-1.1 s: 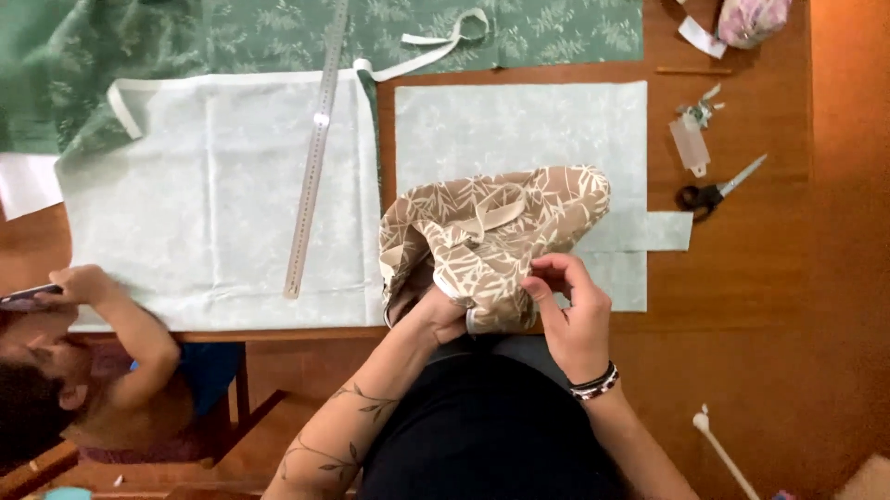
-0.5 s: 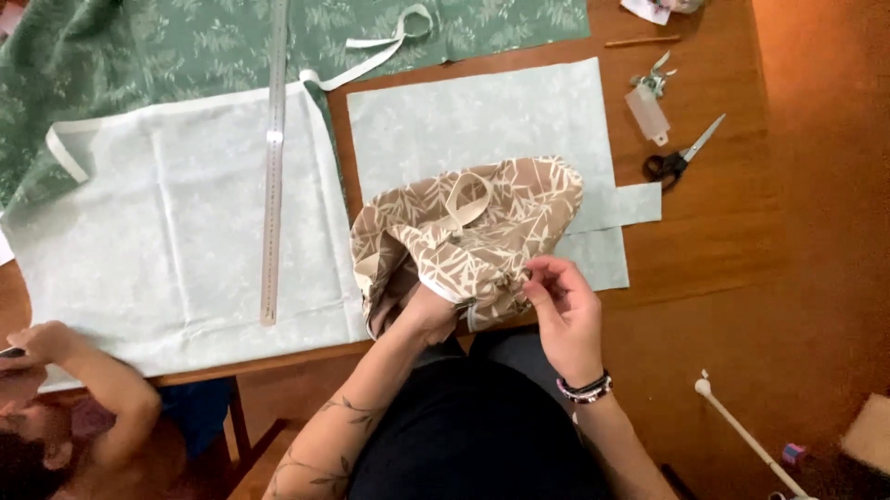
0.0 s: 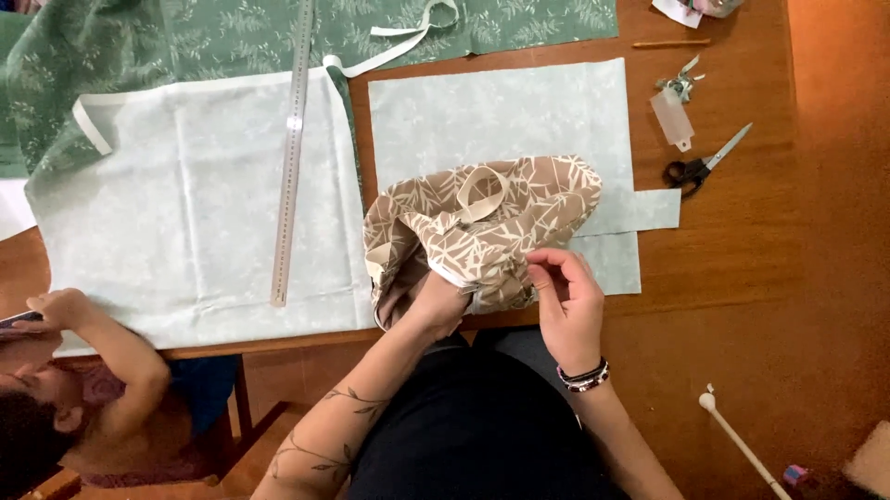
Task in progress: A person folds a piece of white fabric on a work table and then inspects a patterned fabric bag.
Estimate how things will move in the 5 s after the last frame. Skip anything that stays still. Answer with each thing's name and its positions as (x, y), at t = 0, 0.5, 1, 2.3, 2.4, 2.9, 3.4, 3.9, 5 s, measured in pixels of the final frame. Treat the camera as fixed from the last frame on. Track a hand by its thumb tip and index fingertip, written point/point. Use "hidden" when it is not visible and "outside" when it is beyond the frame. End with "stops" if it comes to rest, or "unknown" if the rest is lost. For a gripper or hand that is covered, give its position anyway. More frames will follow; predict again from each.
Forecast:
left hand: (502, 282)/(491, 238) (491, 293)/(475, 240) (482, 289)/(476, 245) (479, 278)/(469, 258) (482, 275)/(471, 258) (478, 265)/(479, 264) (486, 288)/(486, 260) (488, 271)/(483, 257) (487, 284)/(486, 283)
right hand: (533, 258)/(529, 255) (499, 274)/(512, 269) (517, 277)/(519, 280) (505, 267)/(499, 264) (504, 268)/(498, 263) (505, 282)/(507, 279) (492, 296)/(500, 299) (500, 295)/(506, 297) (510, 280)/(510, 286)

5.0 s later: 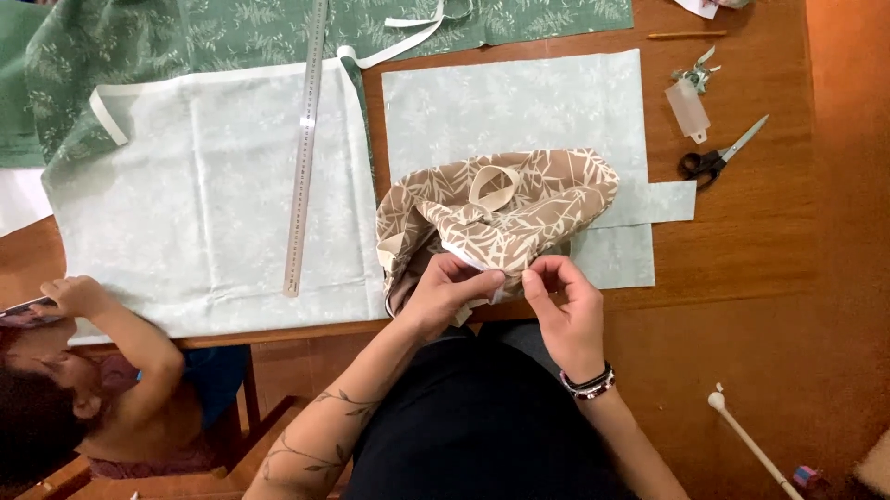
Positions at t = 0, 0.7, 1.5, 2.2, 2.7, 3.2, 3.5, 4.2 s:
left hand: (504, 274)/(503, 274) (517, 283)/(505, 242) (508, 267)/(505, 252) (496, 246)/(493, 242) (495, 247)/(485, 234) (489, 261)/(488, 250) (493, 256)/(489, 253) (494, 269)/(493, 268)
right hand: (528, 269)/(528, 276) (527, 269)/(532, 266) (528, 271)/(531, 270) (515, 275)/(520, 276) (506, 277)/(512, 280) (517, 273)/(521, 275) stops

